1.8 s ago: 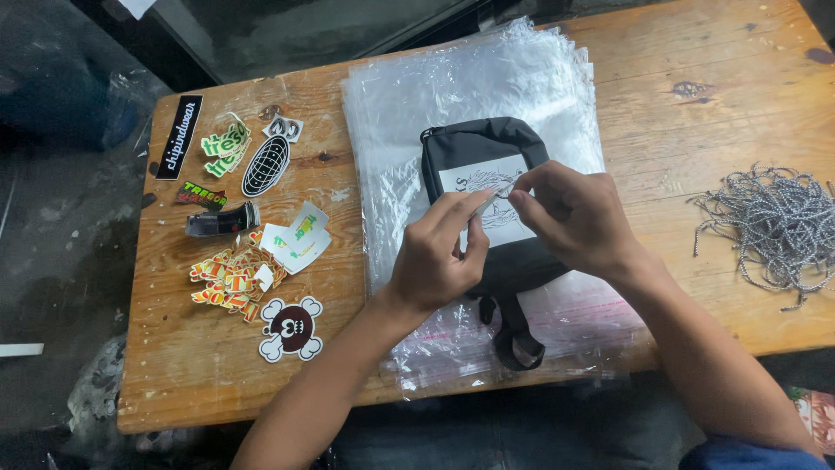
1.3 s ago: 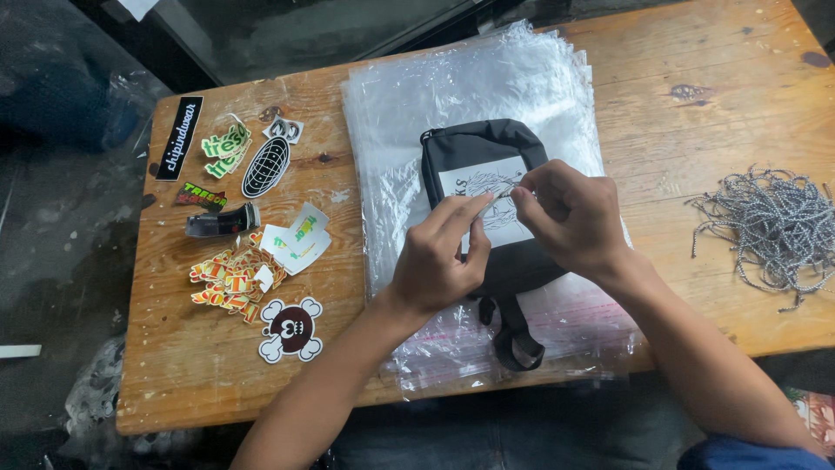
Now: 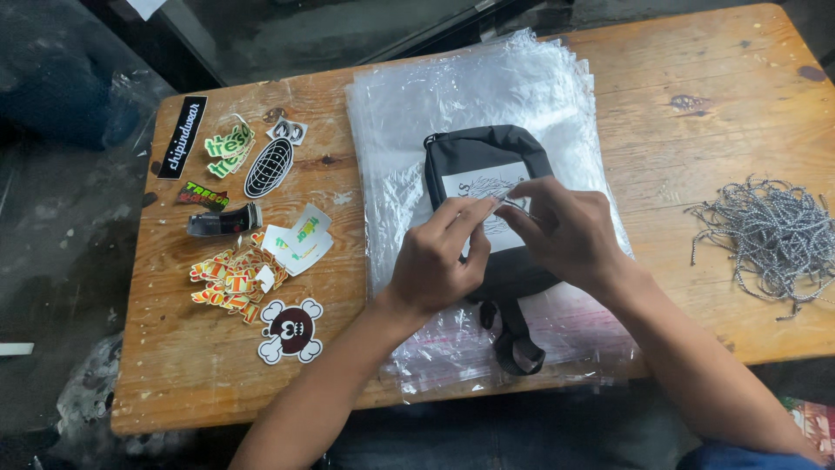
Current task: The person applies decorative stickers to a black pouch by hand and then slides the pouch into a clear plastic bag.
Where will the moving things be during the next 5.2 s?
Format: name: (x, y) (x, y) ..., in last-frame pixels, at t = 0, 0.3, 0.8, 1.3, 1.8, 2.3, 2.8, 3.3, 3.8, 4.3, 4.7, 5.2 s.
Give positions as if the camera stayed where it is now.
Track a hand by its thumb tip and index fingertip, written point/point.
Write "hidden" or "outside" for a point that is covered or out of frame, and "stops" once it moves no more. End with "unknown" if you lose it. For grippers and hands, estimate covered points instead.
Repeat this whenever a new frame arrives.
black pouch with white Shanks print: (500, 209) (500, 209) (500, 209) (497, 203) (488, 179) (490, 180) (487, 178) stops
skull and crossbones tag: (485, 206) (481, 210) (473, 215) (520, 222) (509, 209) stops
thin grey string: (506, 202) (502, 204) (525, 203) (558, 205) (543, 210) (526, 217) (507, 224) (510, 216) (500, 218) (502, 229) (502, 222) (501, 231)
left hand: (483, 220)/(497, 203) (481, 218)/(491, 203) (482, 223)/(490, 211) (456, 214)/(443, 189) (488, 277)/(505, 255) (503, 248)/(491, 264) (475, 213)/(489, 227) (491, 218)/(492, 209) (498, 218)/(499, 216) (498, 223)/(501, 220) (486, 219)/(502, 212) (493, 229)/(504, 229)
right hand: (511, 211)/(510, 199) (519, 208)/(500, 200) (560, 170)/(556, 162) (576, 183)/(579, 192) (527, 244)/(522, 243) (523, 252)/(516, 247) (540, 213)/(524, 214) (517, 208)/(509, 185) (504, 222)/(494, 207) (510, 240)/(501, 233) (504, 228)/(503, 227) (504, 233)/(507, 235)

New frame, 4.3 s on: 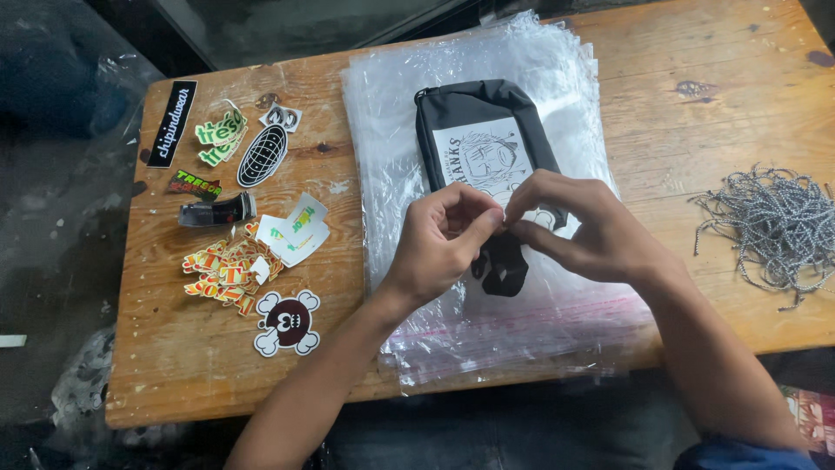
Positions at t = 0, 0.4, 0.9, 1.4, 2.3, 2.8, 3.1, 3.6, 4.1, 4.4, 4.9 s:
left hand: (500, 214)/(503, 210) (488, 210)/(504, 203) (495, 221)/(506, 220) (501, 225)/(515, 225) (501, 220)/(506, 220) (500, 223)/(504, 221) (504, 224)/(505, 222) (500, 225)/(508, 223) (498, 216)/(503, 220) (498, 219)/(504, 222) (494, 221)/(497, 221)
right hand: (512, 231)/(503, 224) (506, 219)/(505, 218) (506, 224)/(510, 226) (504, 223)/(508, 234) (510, 221)/(504, 217) (511, 219)/(509, 220) (511, 225)/(504, 233) (514, 228)/(506, 222) (507, 220)/(500, 217) (521, 211)/(513, 211) (527, 211)/(520, 215)

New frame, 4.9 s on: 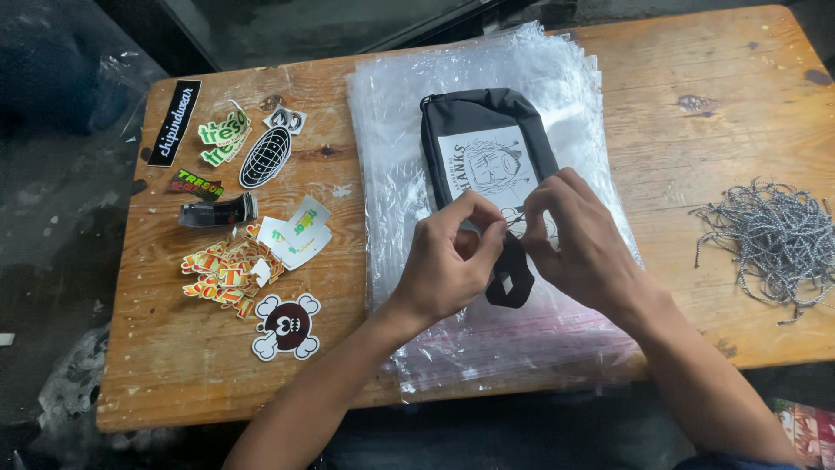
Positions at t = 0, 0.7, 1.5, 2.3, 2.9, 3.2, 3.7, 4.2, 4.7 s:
black pouch with white Shanks print: (491, 171) (491, 180) (490, 184) (541, 203) (637, 355) (662, 366) (634, 435) (612, 347) (548, 237)
skull and crossbones tag: (535, 228) (528, 247) (502, 199) (566, 245) (663, 391) (695, 401) (687, 467) (634, 378) (559, 255)
thin grey string: (514, 219) (494, 243) (476, 237) (552, 291) (645, 436) (668, 442) outside (599, 403) hidden
clear plastic bag: hidden hidden hidden (453, 254) (487, 219) (493, 225) (528, 248) (519, 275) (542, 274)
left hand: (503, 228)/(506, 228) (474, 229)/(477, 230) (458, 202)/(459, 198) (551, 223)/(521, 223) (491, 357)/(471, 316) (490, 333)/(483, 322) (512, 295)/(504, 301) (509, 294)/(513, 294) (581, 353)/(578, 358)
right hand: (534, 219)/(527, 223) (555, 286)/(524, 227) (488, 171)/(499, 168) (640, 253)/(639, 226) (697, 427)/(689, 388) (721, 436)/(722, 387) outside/(714, 452) (665, 387)/(656, 379) (564, 284)/(573, 253)

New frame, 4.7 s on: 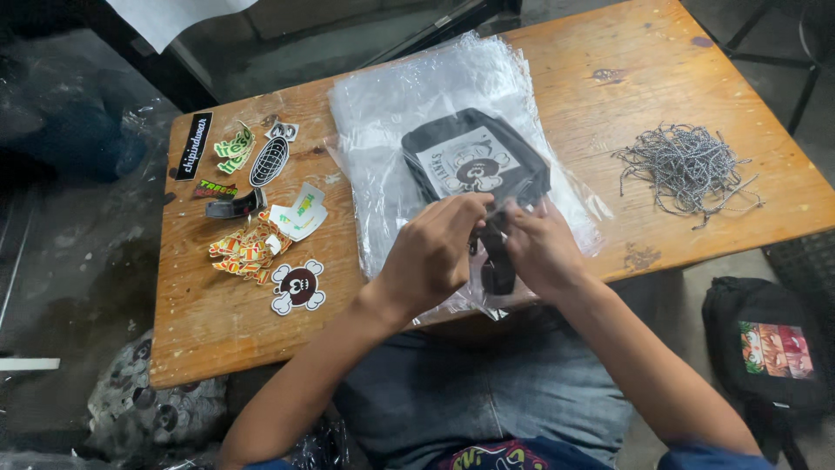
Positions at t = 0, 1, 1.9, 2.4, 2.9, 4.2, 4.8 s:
clear plastic bag: (463, 183) (457, 191) (453, 191) (442, 180) (418, 191) (454, 174) (457, 173)
white sticker with green and yellow logo: (307, 201) (307, 201) (307, 201) (307, 201) (298, 205) (555, 290) (528, 299)
left hand: (482, 214)/(486, 224) (395, 287)/(387, 263) (468, 210)/(462, 167) (444, 223)/(436, 178) (324, 285)/(315, 263) (454, 264)/(457, 248) (456, 271)/(456, 247)
right hand: (499, 208)/(503, 185) (503, 264)/(503, 216) (500, 191)/(499, 154) (479, 205)/(480, 163) (318, 208)/(305, 198) (583, 310)/(577, 299) (566, 317)/(548, 304)

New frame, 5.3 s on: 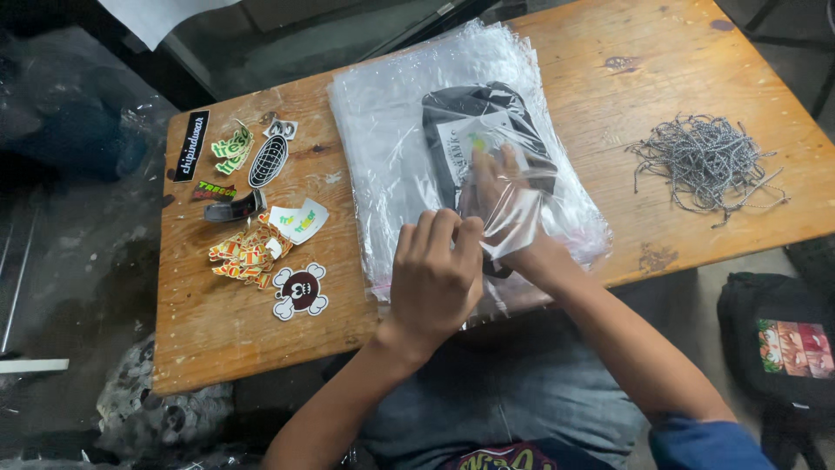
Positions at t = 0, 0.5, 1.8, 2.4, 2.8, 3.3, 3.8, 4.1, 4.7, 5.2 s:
black pouch with white Shanks print: (488, 150) (488, 150) (493, 156) (494, 162) (495, 159) (545, 167) (384, 398) outside outside outside
clear plastic bag: (463, 176) (467, 181) (462, 152) (461, 156) (459, 160) (538, 158) (312, 416) outside outside outside
left hand: (468, 235)/(470, 237) (420, 304)/(440, 256) (375, 188)/(381, 197) (425, 221)/(445, 184) (446, 226)/(468, 181) (394, 207)/(359, 157) outside outside outside outside
right hand: (483, 217)/(484, 197) (484, 314)/(508, 243) (571, 146)/(564, 174) (553, 161)/(563, 182) (497, 225)/(486, 184) (619, 173)/(612, 137) (433, 363)/(418, 356) outside outside outside

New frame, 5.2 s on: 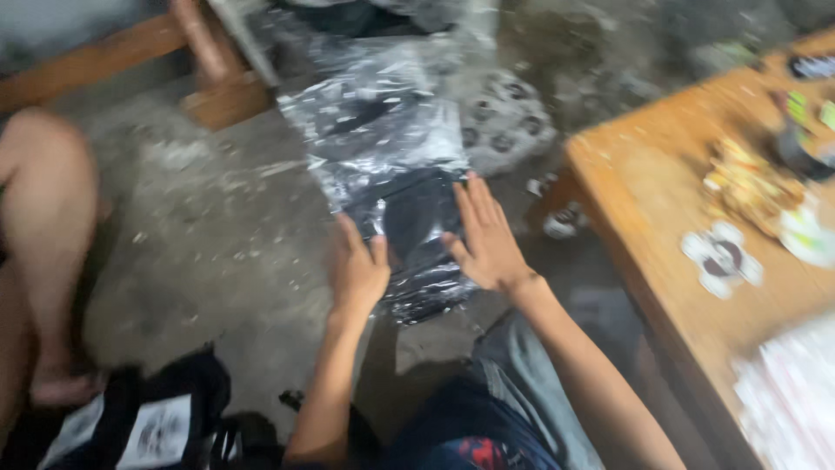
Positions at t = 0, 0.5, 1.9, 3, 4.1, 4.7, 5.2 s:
black pouch with white Shanks print: (411, 225) hidden hidden hidden hidden (463, 232) (463, 232)
clear plastic bag: (402, 198) hidden hidden hidden hidden (454, 203) (454, 203)
left hand: (380, 237)/(342, 217) (770, 392)/(794, 390) outside outside outside outside (786, 316)/(798, 330)
right hand: (445, 236)/(458, 189) outside outside outside outside outside (715, 277)/(773, 283)

